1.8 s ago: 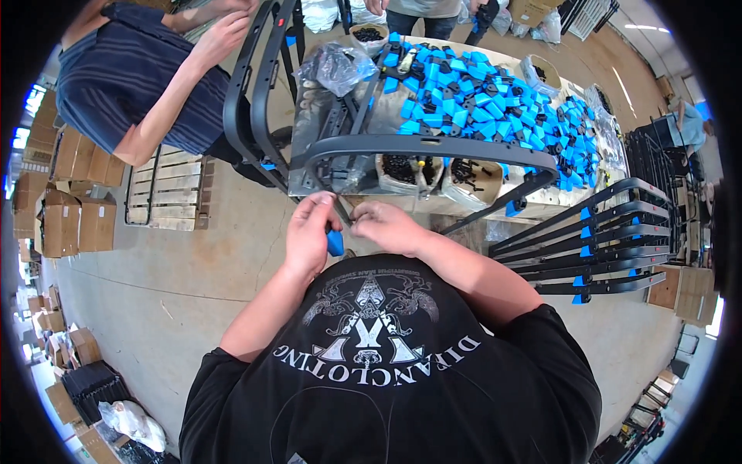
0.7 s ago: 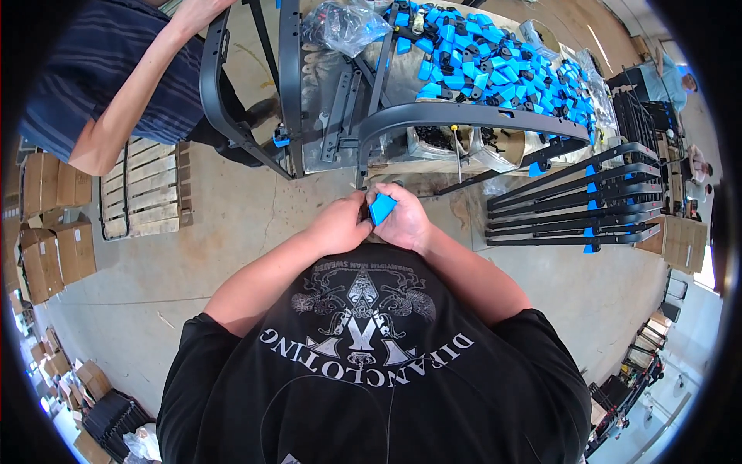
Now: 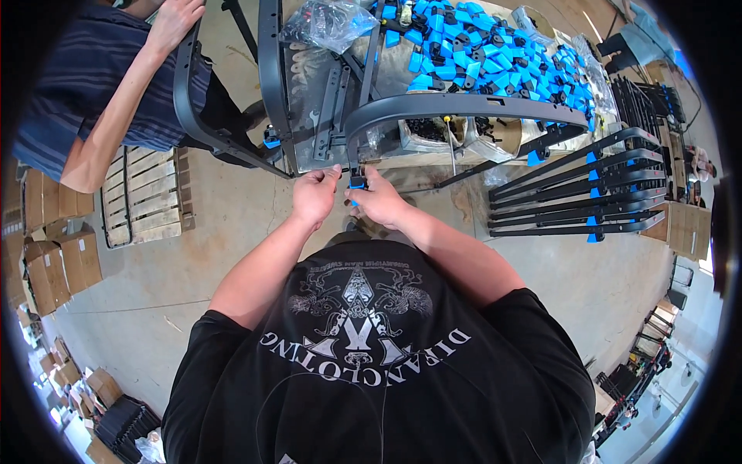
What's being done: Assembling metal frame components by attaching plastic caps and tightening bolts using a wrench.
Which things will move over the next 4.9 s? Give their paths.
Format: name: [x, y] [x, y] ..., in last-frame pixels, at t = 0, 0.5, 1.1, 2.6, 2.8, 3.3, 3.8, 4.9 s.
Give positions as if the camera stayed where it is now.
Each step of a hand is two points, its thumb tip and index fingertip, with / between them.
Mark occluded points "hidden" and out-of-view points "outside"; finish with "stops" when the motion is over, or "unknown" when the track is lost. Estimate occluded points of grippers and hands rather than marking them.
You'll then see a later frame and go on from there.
left hand: [337, 166]/[339, 183] [339, 167]/[335, 179] [346, 183]/[341, 171] [340, 176]/[336, 178] [348, 171]/[340, 173] stops
right hand: [346, 192]/[352, 179] [348, 188]/[348, 173] [348, 188]/[348, 171] [367, 173]/[366, 168] [364, 172]/[362, 166] [364, 171]/[360, 165] [361, 168]/[360, 173] [360, 156]/[357, 165]

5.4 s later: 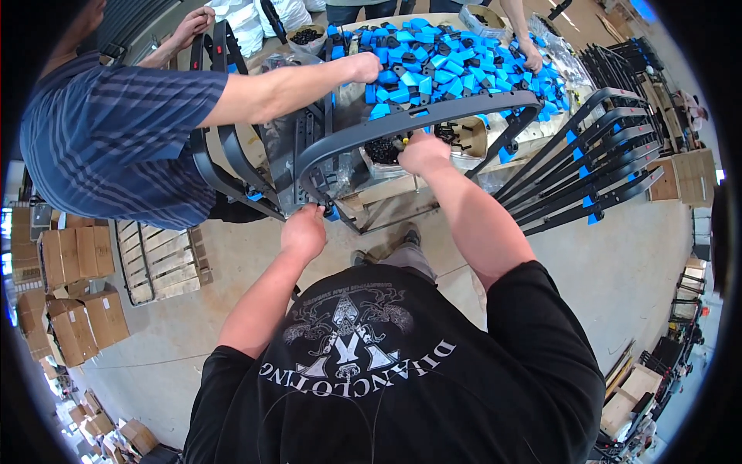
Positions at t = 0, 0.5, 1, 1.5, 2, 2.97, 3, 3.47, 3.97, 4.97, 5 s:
silver ratchet wrench: [417, 176] [417, 192] [414, 190] [408, 218] [414, 237] [353, 212] [350, 209] [351, 242] [347, 253] [346, 245] [342, 213]
yellow and black T-handle hex key: [406, 142] [394, 175] [314, 241] [295, 219] [300, 216] stops
left hand: [320, 210]/[315, 216] [340, 221]/[332, 220] [328, 246]/[310, 235] [294, 213]/[293, 216] [298, 208]/[297, 209] [309, 205]/[309, 206] [309, 205]/[309, 206] [312, 207]/[309, 210] stops
right hand: [406, 150]/[416, 142] [424, 205]/[419, 181] [418, 212]/[420, 205] [410, 237]/[408, 231] [411, 256]/[412, 247] [349, 224]/[353, 215] [347, 222]/[354, 212] [334, 233]/[340, 227] [334, 225]/[338, 228] [336, 231]/[339, 231] [339, 229]/[343, 226]

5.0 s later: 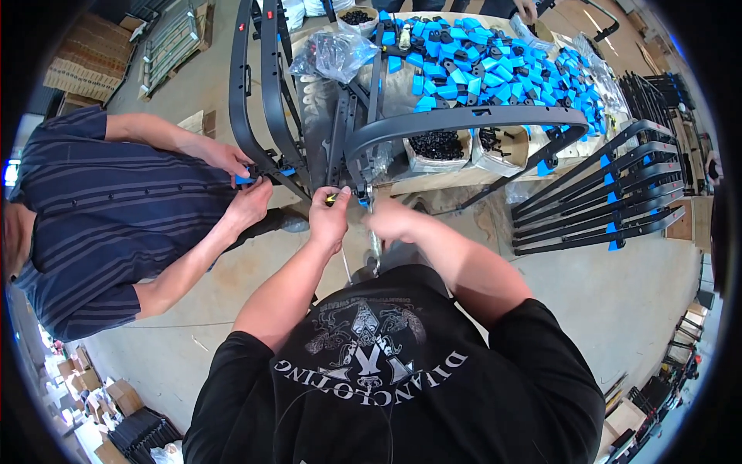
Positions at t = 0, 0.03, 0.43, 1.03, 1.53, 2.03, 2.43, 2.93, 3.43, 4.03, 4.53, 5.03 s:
silver ratchet wrench: [374, 235] [374, 202] [374, 238] [376, 242] [378, 238] [372, 221] [372, 218] [373, 218] [429, 198] [475, 194] [513, 183] [526, 195]
yellow and black T-handle hex key: [335, 198] [336, 198] [331, 201] [330, 203] [334, 199] [331, 200] [332, 199] [329, 201] [320, 201] [489, 192] [562, 177] [546, 155]
left hand: [344, 191]/[338, 197] [345, 190]/[340, 196] [345, 193]/[341, 198] [344, 192]/[340, 196] [340, 190]/[341, 194] [336, 192]/[334, 196] [338, 193]/[334, 192] [354, 215]/[349, 216] [345, 199]/[334, 205] [479, 214]/[471, 209] [521, 176]/[515, 169] [538, 173]/[521, 162]
right hand: [367, 219]/[369, 220] [370, 217]/[374, 215] [364, 215]/[369, 221] [367, 217]/[372, 224] [371, 218]/[378, 227] [367, 224]/[379, 221] [369, 231]/[380, 217] [366, 240]/[383, 223] [420, 217]/[418, 211] [485, 195]/[468, 192] [562, 177]/[558, 175] [550, 153]/[545, 155]

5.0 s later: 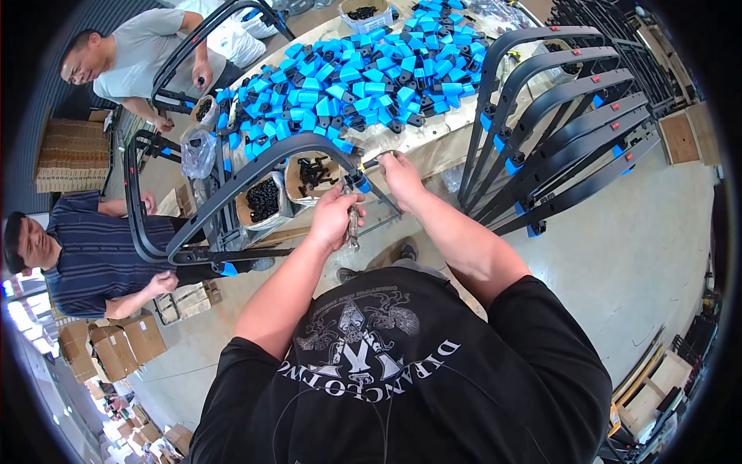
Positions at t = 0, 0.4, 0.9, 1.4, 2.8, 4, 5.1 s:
silver ratchet wrench: [352, 220] [356, 218] [367, 214] [373, 227] [371, 222] [379, 233] [238, 226]
yellow and black T-handle hex key: [378, 161] [381, 167] [380, 169] [385, 168] [393, 161] [394, 162] [417, 189]
left hand: [353, 195]/[348, 183] [357, 197]/[359, 190] [371, 208]/[362, 202] [373, 207]/[372, 205] [367, 201]/[372, 201] [379, 203]/[369, 204] [263, 232]/[250, 222]
right hand: [381, 157]/[380, 160] [383, 157]/[379, 167] [377, 157]/[382, 174] [382, 156]/[386, 174] [374, 163]/[389, 177] [393, 200]/[400, 201] [387, 195]/[401, 180]

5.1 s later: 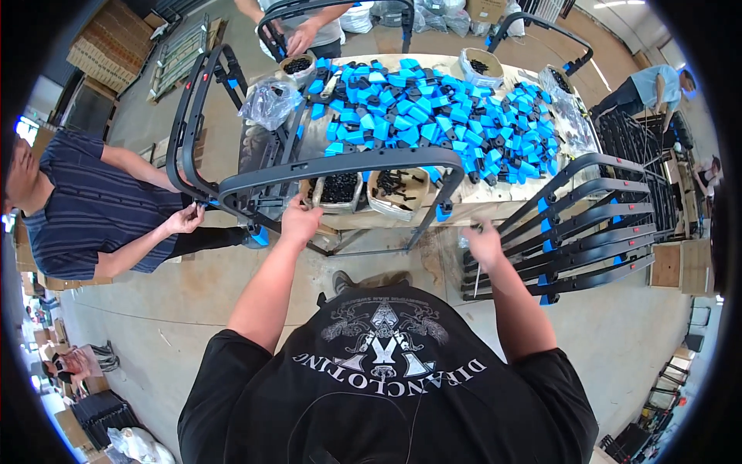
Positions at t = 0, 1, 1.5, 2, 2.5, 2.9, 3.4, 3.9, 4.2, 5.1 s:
black U-shaped metal frame: [342, 164] [348, 167] [352, 174] [351, 174] [349, 172] [354, 182] [354, 183] [348, 181] [346, 176] [324, 167]
yellow and black T-handle hex key: [475, 235] [334, 171] stops
left hand: [316, 212]/[302, 196] [270, 223]/[258, 220] [268, 234]/[262, 235] [269, 232]/[265, 235] [265, 224]/[263, 230] [271, 242]/[265, 242] [276, 238]/[272, 221] [276, 234]/[271, 222] [278, 235]/[272, 223] [258, 259]/[249, 251]
right hand: [457, 231]/[469, 223] [440, 207]/[460, 206] [438, 214]/[456, 204] [454, 207]/[445, 217] [450, 205]/[452, 220] [439, 221]/[455, 218] [437, 234]/[446, 212] [436, 217]/[442, 204] [438, 217]/[439, 204] [371, 92]/[384, 94]

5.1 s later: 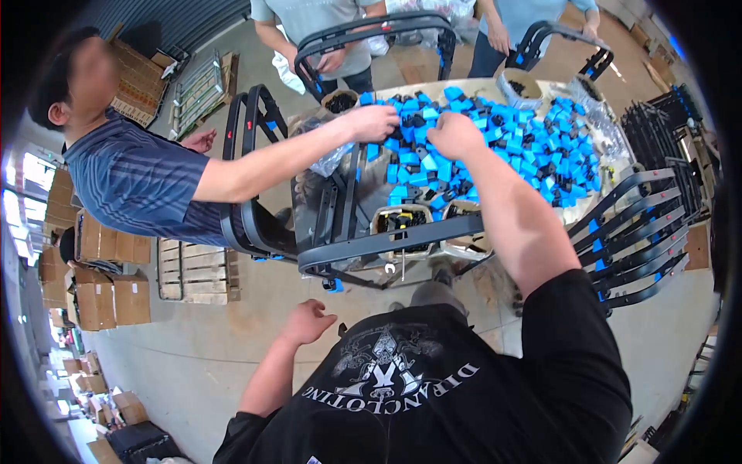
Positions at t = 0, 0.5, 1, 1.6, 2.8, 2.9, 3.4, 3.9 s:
black U-shaped metal frame: [400, 239] [400, 239] [400, 239] [400, 239] [400, 239] [400, 239] [400, 239] [417, 231]
red and black plastic button: hidden hidden hidden [322, 141] [380, 231] [386, 232] [399, 231] [392, 227]
left hand: [332, 316]/[320, 306] [338, 183]/[336, 164] [335, 147]/[332, 139] [323, 147]/[319, 138] [387, 241]/[383, 230] [387, 241]/[384, 231] [393, 237]/[392, 231] [393, 234]/[386, 218]
right hand: [435, 136]/[445, 136] [432, 157]/[435, 156] [425, 165]/[429, 162] [423, 175]/[430, 173] [419, 170]/[425, 164] [418, 171]/[424, 163] stops

